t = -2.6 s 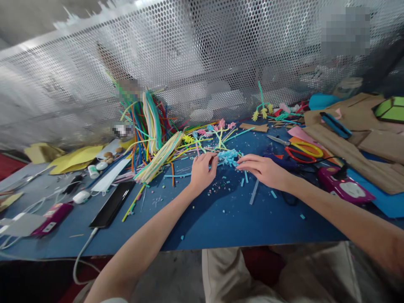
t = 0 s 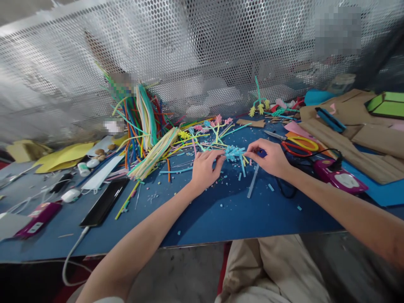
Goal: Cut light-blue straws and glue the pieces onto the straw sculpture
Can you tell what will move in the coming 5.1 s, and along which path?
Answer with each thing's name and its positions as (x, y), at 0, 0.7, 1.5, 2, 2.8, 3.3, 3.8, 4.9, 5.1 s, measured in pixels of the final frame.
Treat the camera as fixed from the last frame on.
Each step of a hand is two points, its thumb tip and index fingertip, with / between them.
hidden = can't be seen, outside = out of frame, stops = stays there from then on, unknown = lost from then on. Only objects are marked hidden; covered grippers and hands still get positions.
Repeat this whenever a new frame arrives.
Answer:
scissors with red and yellow handles: (290, 141) (290, 141) (290, 141) (290, 141) (288, 139) (287, 138) (273, 122) (254, 153) (253, 153)
light-blue straw sculpture: (233, 153) (234, 153) (234, 153) (231, 152) (231, 152) (231, 153) (226, 151) stops
left hand: (224, 158)/(225, 155) (225, 159)/(226, 157) (225, 159)/(226, 157) (222, 157)/(221, 154) (220, 156)/(221, 153) (222, 158)/(222, 154) (215, 154)/(216, 150) (211, 156)/(213, 159) (213, 158)/(216, 159)
right hand: (246, 154)/(250, 154) (246, 154)/(250, 154) (245, 154)/(250, 155) (258, 140)/(258, 144) unknown

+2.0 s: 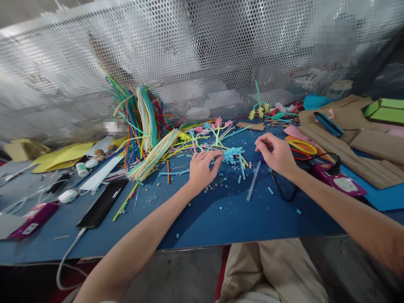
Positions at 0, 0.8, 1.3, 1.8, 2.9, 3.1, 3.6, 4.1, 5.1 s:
scissors with red and yellow handles: (292, 146) (289, 143) (287, 142) (273, 125) (255, 156) (254, 156) (253, 156) (257, 154) (262, 145)
left hand: (222, 159)/(222, 156) (221, 158)/(221, 155) (222, 160)/(223, 156) (215, 156)/(217, 152) (212, 158)/(214, 161) (214, 160)/(216, 161) (215, 160)/(217, 161) (215, 159)/(217, 160) (227, 165)/(229, 160)

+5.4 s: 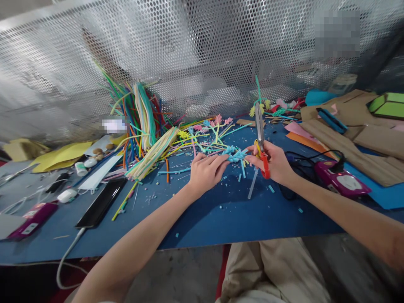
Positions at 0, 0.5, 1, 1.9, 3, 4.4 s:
scissors with red and yellow handles: (261, 143) (262, 147) (263, 146) (260, 147) (255, 155) (257, 145)
light-blue straw sculpture: (235, 155) (235, 155) (235, 154) (234, 155) (226, 153) (232, 155)
left hand: (227, 163)/(228, 158) (227, 162)/(227, 159) (228, 163)/(228, 159) (226, 162)/(226, 158) (213, 157)/(215, 154) (226, 163)/(226, 161)
right hand: (246, 160)/(257, 157) (247, 161)/(258, 157) (248, 159)/(258, 156) (248, 160)/(256, 157) (248, 170)/(263, 162) (247, 161)/(253, 153)

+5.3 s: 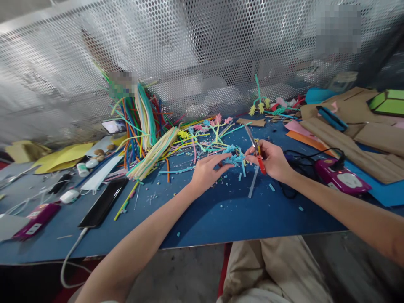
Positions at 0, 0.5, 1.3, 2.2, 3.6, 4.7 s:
left hand: (232, 167)/(232, 157) (236, 171)/(233, 161) (236, 170)/(233, 163) (231, 164)/(227, 150) (233, 169)/(232, 156) (231, 165)/(230, 156)

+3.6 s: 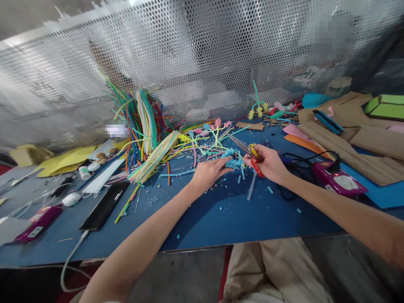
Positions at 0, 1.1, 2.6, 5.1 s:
scissors with red and yellow handles: (251, 154) (251, 152) (251, 153) (290, 136)

